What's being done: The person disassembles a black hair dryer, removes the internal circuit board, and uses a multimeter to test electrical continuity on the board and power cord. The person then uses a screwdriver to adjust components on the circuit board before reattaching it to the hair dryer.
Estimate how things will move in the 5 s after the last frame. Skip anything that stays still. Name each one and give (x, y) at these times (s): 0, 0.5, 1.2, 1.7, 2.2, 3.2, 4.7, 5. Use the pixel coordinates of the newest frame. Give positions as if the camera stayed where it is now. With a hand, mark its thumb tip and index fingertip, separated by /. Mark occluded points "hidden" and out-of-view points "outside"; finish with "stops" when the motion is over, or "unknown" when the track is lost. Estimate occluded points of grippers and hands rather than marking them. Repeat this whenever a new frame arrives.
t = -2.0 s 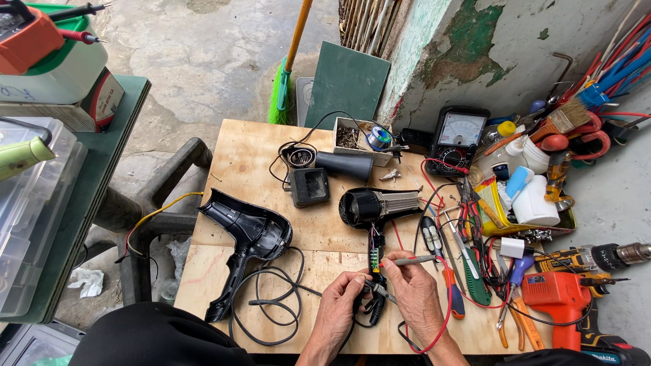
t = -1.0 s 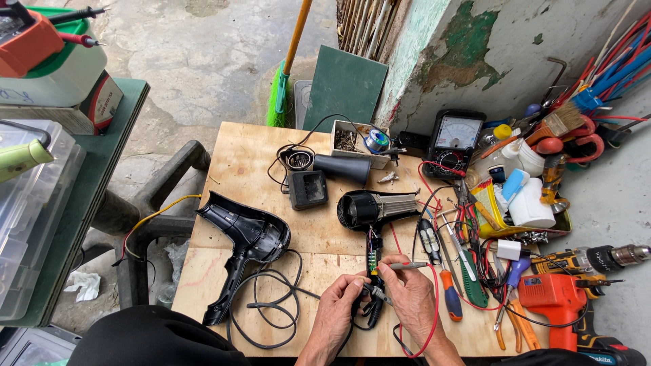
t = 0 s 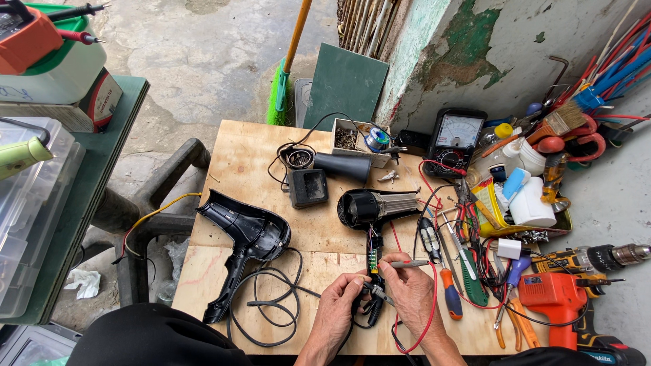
grey multimeter probe with red lead: (408, 263) (408, 263) (409, 265) (407, 274) (399, 277) (413, 270) stops
left hand: (361, 279)/(370, 282) (360, 279)/(369, 282) (360, 279)/(369, 281) (351, 269)/(352, 260) (357, 272)/(365, 270) (362, 281)/(360, 281) stops

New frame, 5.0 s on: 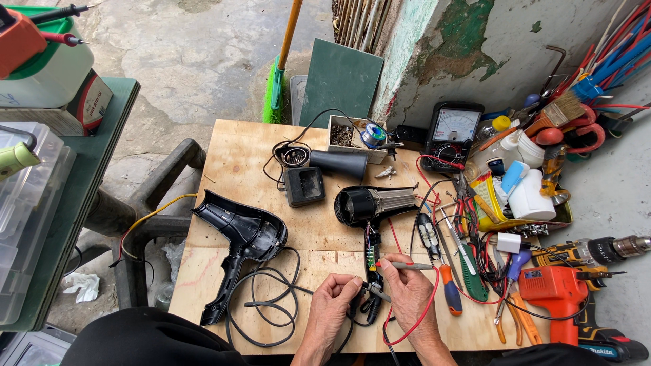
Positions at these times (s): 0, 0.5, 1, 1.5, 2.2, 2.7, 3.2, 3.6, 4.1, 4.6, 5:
black power cord with plug: (359, 292) (359, 292) (357, 292) (349, 284) (346, 274) (347, 268) (351, 260) (298, 233) (301, 228) stops
grey multimeter probe with red lead: (410, 266) (409, 265) (409, 266) (409, 266) (431, 259) (383, 290) (392, 282) (486, 242) (441, 270) stops
grey multimeter probe with black lead: (377, 292) (377, 291) (376, 291) (376, 285) (396, 270) (369, 328) (370, 322) (458, 237) (437, 247) stops
left hand: (360, 280)/(357, 283) (358, 279)/(357, 282) (358, 278)/(357, 281) (345, 268)/(350, 276) (334, 261)/(349, 259) (333, 259)/(346, 255) (368, 280)/(367, 269) (311, 249)/(314, 236) (357, 279)/(346, 255) (368, 273)/(372, 264) (368, 272)/(376, 267)
right hand: (384, 263)/(383, 262) (384, 263)/(383, 263) (384, 263)/(383, 264) (384, 263)/(382, 264) (408, 267)/(404, 277) (359, 306)/(357, 309) (367, 296)/(367, 304) (450, 251)/(441, 262) (403, 268)/(400, 258) (375, 273)/(377, 266) (389, 277)/(381, 261)

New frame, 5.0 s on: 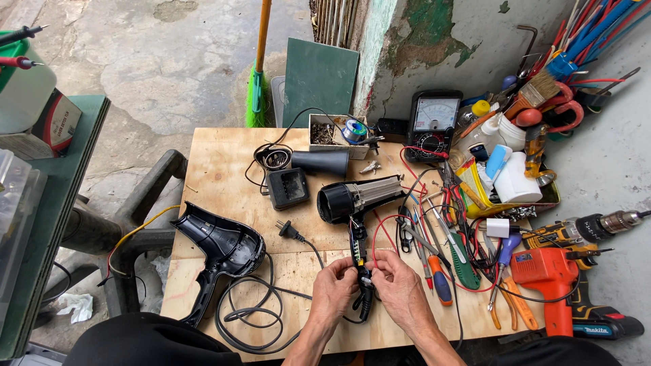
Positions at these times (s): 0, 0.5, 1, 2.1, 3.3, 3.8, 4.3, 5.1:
left hand: (356, 269)/(364, 264) (356, 269)/(364, 262) (356, 270)/(363, 264) (341, 277)/(345, 260) (353, 280)/(347, 261) (349, 275)/(354, 264) (361, 281)/(369, 263) (357, 274)/(352, 262)
right hand: (376, 273)/(368, 257) (374, 268)/(372, 255) (370, 264)/(373, 250) (357, 264)/(349, 247) (357, 272)/(359, 257) (364, 263)/(355, 249) (375, 237)/(359, 244) (376, 249)/(368, 245)

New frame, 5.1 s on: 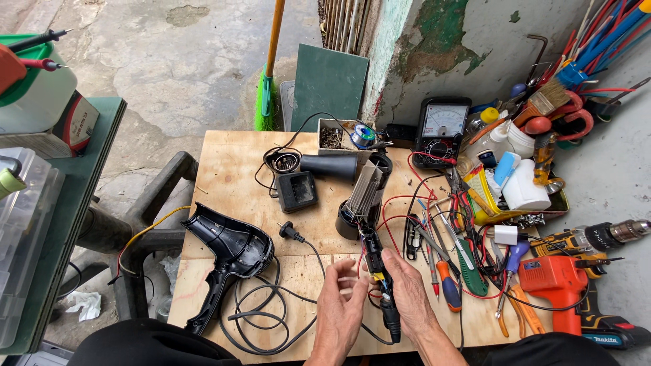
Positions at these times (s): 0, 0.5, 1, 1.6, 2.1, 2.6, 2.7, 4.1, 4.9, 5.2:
orange and blue screwdriver: (449, 286) (449, 286) (449, 286) (449, 286) (449, 286) (449, 286) (449, 286) (449, 286) (503, 239) (490, 225)
left hand: (366, 277)/(360, 265) (375, 278)/(370, 260) (379, 276)/(369, 254) (372, 270)/(369, 256) (369, 265)/(367, 267) (365, 269)/(362, 270) (365, 269)/(361, 270) (377, 293)/(372, 267) (362, 291)/(349, 261) (351, 300)/(348, 267)
right hand: (384, 252)/(376, 248) (389, 266)/(371, 267) (388, 274)/(381, 260) (391, 271)/(383, 258) (391, 272)/(383, 259) (391, 273)/(381, 260) (391, 273)/(381, 260) (380, 265)/(369, 253) (492, 243)/(507, 230) (484, 224)/(499, 210)

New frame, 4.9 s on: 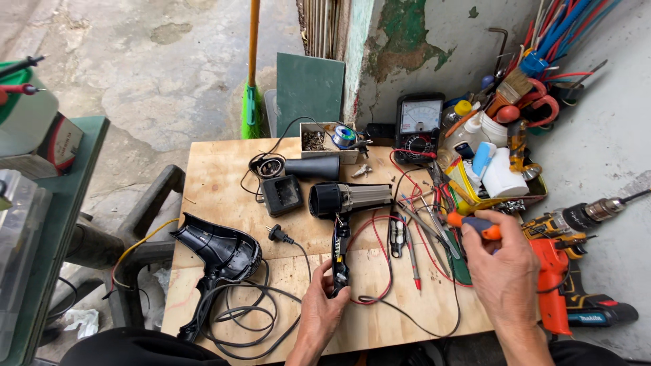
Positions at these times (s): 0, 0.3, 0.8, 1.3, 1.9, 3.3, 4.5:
opened black hair dryer with heater and circuit board: (343, 211) (356, 219) (378, 193) (374, 181) (375, 181) (377, 197) (370, 185)
orange and blue screwdriver: (474, 226) (457, 213) (423, 203) (351, 199) (351, 200) (324, 221) hidden
left hand: (348, 289)/(335, 261) (338, 298)/(334, 266) (327, 241)/(331, 221) (322, 241)/(321, 224) (324, 239)/(321, 224) (322, 237)/(321, 224) (318, 237)/(319, 223)
right hand: (465, 231)/(478, 218) (452, 212)/(466, 199) (412, 210)/(421, 191) (344, 204)/(352, 188) (344, 203)/(353, 192) (321, 222)/(323, 220) (299, 226)/(279, 200)

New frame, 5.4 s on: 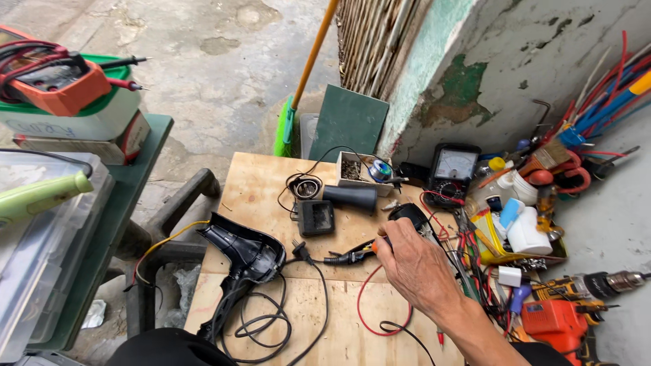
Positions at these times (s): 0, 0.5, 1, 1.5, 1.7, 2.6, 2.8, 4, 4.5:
opened black hair dryer with heater and circuit board: (409, 218) (409, 218) (409, 218) (409, 218) (409, 218) (415, 230) stops
orange and blue screwdriver: (377, 245) (381, 249) hidden hidden hidden (392, 259) (403, 264) stops
right hand: (381, 243)/(387, 243) (381, 247)/(384, 240) (359, 244)/(370, 247) (363, 257)/(349, 237) (353, 248)/(368, 243) (388, 260)/(390, 253) (401, 268)/(402, 259) (395, 263)/(401, 254) (391, 262)/(397, 253)

